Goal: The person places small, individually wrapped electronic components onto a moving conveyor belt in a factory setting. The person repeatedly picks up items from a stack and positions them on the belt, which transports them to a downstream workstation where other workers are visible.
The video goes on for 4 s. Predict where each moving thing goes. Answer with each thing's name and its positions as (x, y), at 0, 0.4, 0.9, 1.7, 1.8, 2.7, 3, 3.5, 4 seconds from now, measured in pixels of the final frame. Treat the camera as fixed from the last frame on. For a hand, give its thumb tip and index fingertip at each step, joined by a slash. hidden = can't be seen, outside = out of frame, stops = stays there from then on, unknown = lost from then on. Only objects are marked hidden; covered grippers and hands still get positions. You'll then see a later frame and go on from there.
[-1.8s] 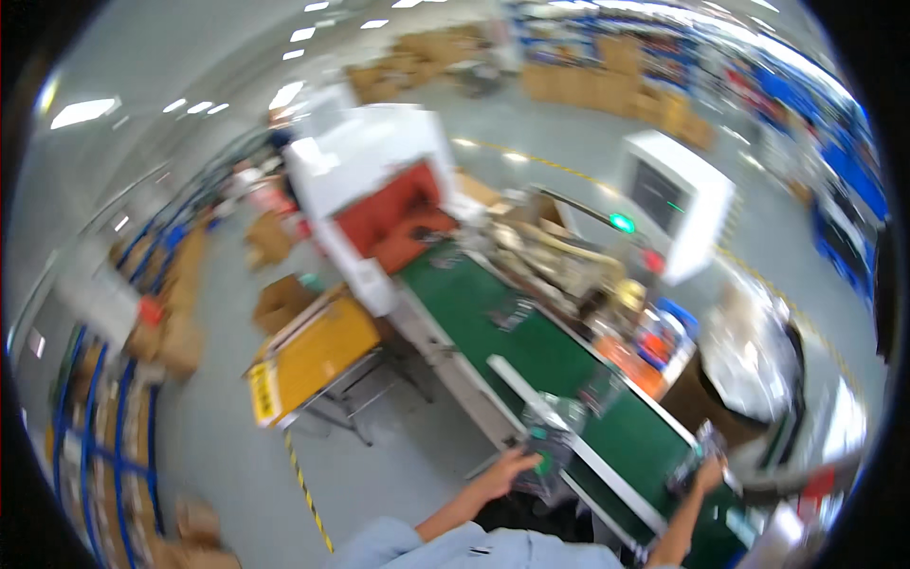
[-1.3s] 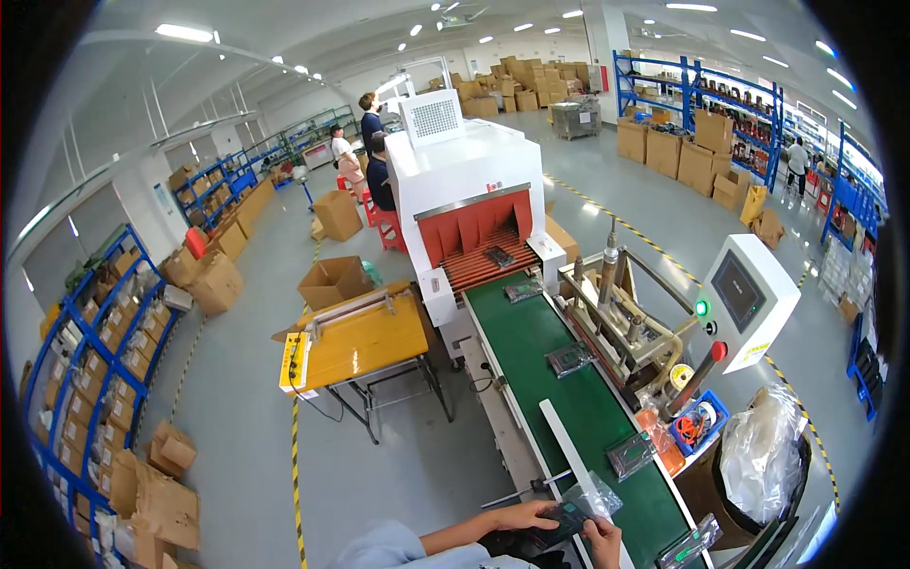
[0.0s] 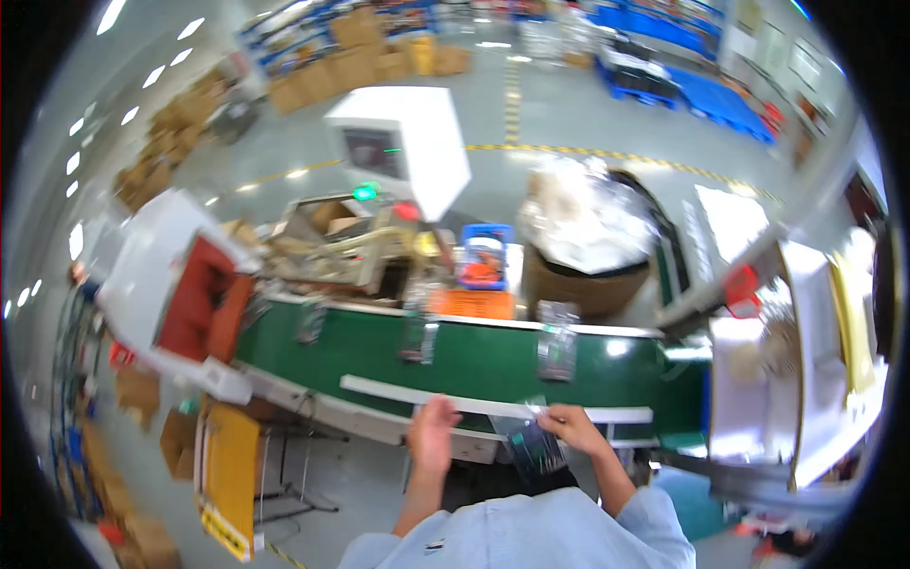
black component in clear bag: (530, 444) (662, 361) (609, 344) (625, 435) stops
small stack of bagged components: hidden hidden hidden (736, 480) (736, 480) (721, 489) (713, 495) (644, 552) (493, 537)
left hand: (432, 405)/(442, 401) (466, 439)/(474, 438) (462, 463)/(469, 457) (467, 506)/(480, 505) (509, 517)/(520, 518) (708, 476)/(716, 457) (698, 509)/(698, 486) (609, 552)/(619, 543) (495, 547)/(509, 532)
right hand: (541, 424)/(542, 424) (673, 336)/(672, 338) (620, 330)/(621, 332) (560, 480)/(560, 480) (570, 524)/(570, 524) (710, 481)/(702, 475) (701, 499)/(687, 488) (662, 551)/(661, 542) (570, 513)/(568, 510)

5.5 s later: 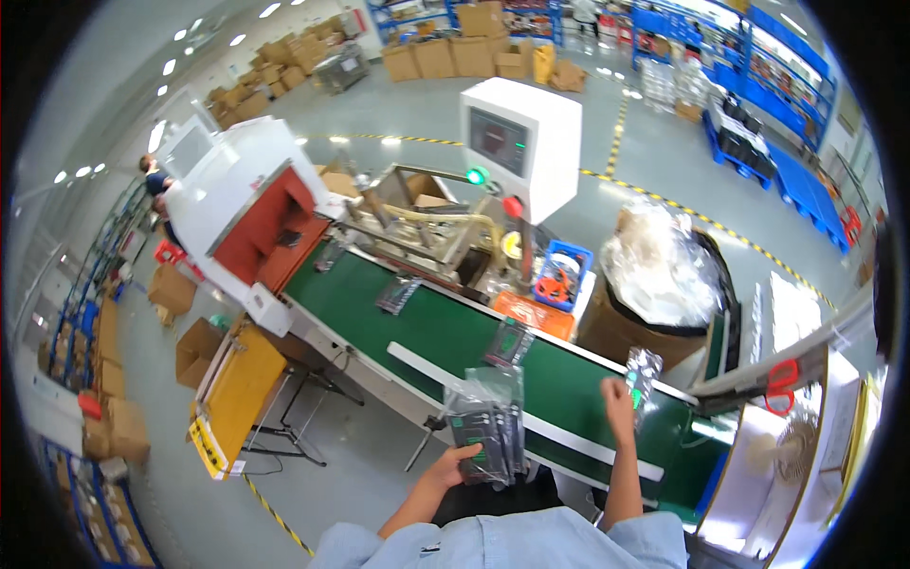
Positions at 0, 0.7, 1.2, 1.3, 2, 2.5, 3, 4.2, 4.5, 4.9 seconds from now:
small stack of bagged components: (485, 430) (448, 430) (430, 398) (443, 409) (483, 433) (495, 427) (487, 436) (444, 405) (480, 425) (477, 433)
black component in clear bag: hidden hidden (614, 414) (659, 411) (635, 392) (510, 341) stops
black component in clear bag: hidden hidden hidden hidden hidden hidden hidden (675, 425) (665, 410) (636, 393)
left hand: (477, 447)/(492, 439) (453, 442)/(463, 429) (421, 409)/(439, 403) (431, 417)/(448, 412) (471, 446)/(485, 440) (486, 432)/(499, 432) (482, 445)/(492, 443) (427, 403)/(448, 397) (464, 426)/(484, 419) (472, 438)/(488, 428)
right hand: (606, 384)/(608, 383) (495, 411)/(492, 407) (642, 395)/(639, 408) (686, 395)/(682, 397) (654, 378)/(653, 380) (612, 383)/(614, 383) (546, 389)/(537, 392) (703, 404)/(698, 410) (684, 396)/(684, 396) (657, 381)/(655, 383)

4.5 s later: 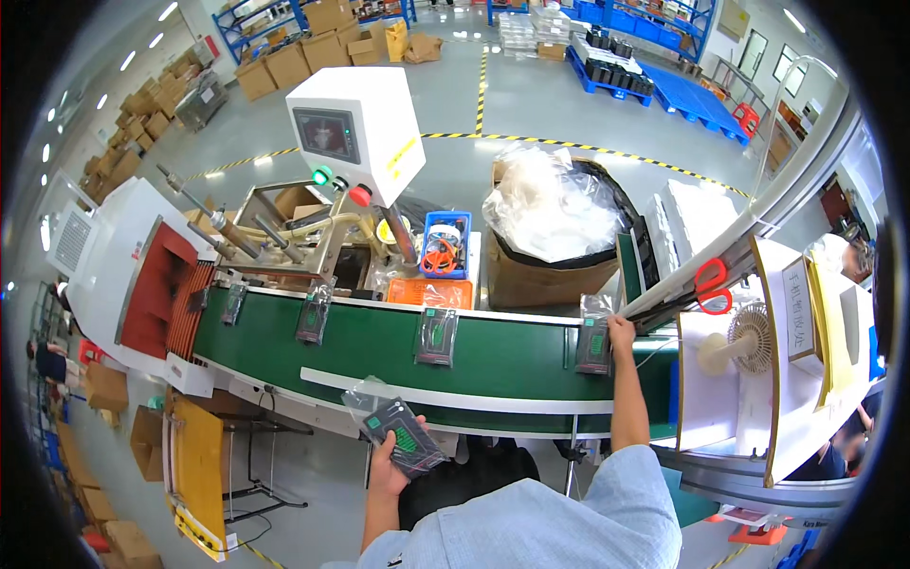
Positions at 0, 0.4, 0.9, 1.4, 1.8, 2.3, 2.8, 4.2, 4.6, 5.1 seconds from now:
small stack of bagged components: (397, 430) (413, 432) (439, 411) (451, 403) (463, 419) (490, 409) (607, 358) (369, 288) stops
black component in clear bag: (594, 339) (557, 334) (556, 332) (500, 357) stops
left hand: (390, 432)/(408, 417) (403, 440)/(417, 424) (407, 436)/(417, 426) (406, 455)/(415, 443) (415, 465)/(420, 454) (456, 443)/(463, 436) (465, 454)/(471, 449) (511, 536)/(519, 534) (664, 537)/(655, 529) (738, 485)/(730, 471)
right hand: (609, 318)/(609, 319) (574, 315)/(574, 317) (563, 307)/(576, 298) (425, 404)/(427, 401) (412, 422)/(409, 414) (488, 421)/(484, 419) (633, 329)/(631, 330) (583, 545)/(579, 546) (733, 539)/(728, 537) (746, 459)/(734, 467)

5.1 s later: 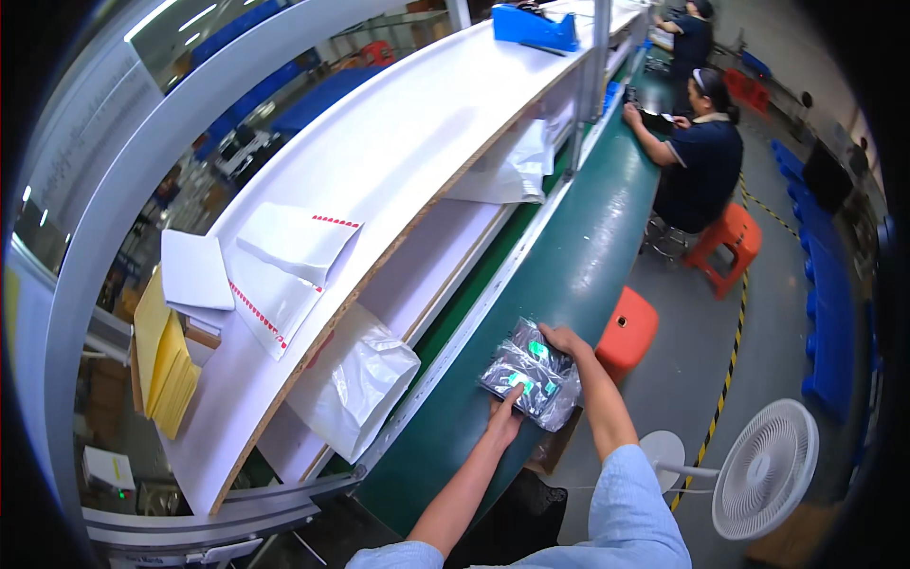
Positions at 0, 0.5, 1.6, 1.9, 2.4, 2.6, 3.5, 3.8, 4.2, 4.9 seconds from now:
large stack of bagged components: (530, 374) (467, 444) (412, 497) (414, 485) (419, 529) outside outside outside outside outside
black component in clear bag: hidden hidden hidden hidden hidden hidden hidden hidden outside (236, 509)
left hand: (522, 387)/(507, 378) (448, 451)/(449, 442) (397, 492)/(407, 481) (402, 479)/(412, 468) (363, 534)/(396, 520) (388, 568)/(371, 535) outside outside outside outside
right hand: (540, 326)/(552, 337) (483, 392)/(492, 406) (410, 495)/(410, 465) (414, 484)/(416, 452) (436, 511)/(432, 510) (415, 563)/(419, 556) outside outside outside (223, 494)/(229, 493)

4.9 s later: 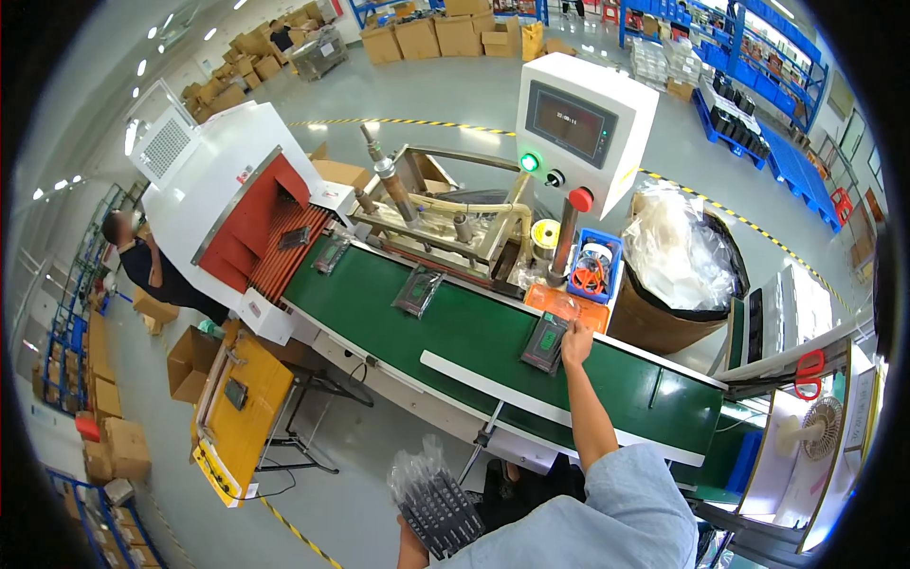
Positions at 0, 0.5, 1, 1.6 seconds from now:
large stack of bagged components: (435, 502) (449, 468) (507, 435) (533, 401)
black component in clear bag: (547, 339) (543, 341) (577, 366) hidden
left hand: (401, 513)/(424, 491) (415, 462)/(443, 444) (475, 405)/(502, 393) (492, 395)/(546, 384)
right hand: (572, 320)/(572, 326) (568, 327)/(571, 332) (554, 419)/(553, 414) (587, 449)/(586, 444)

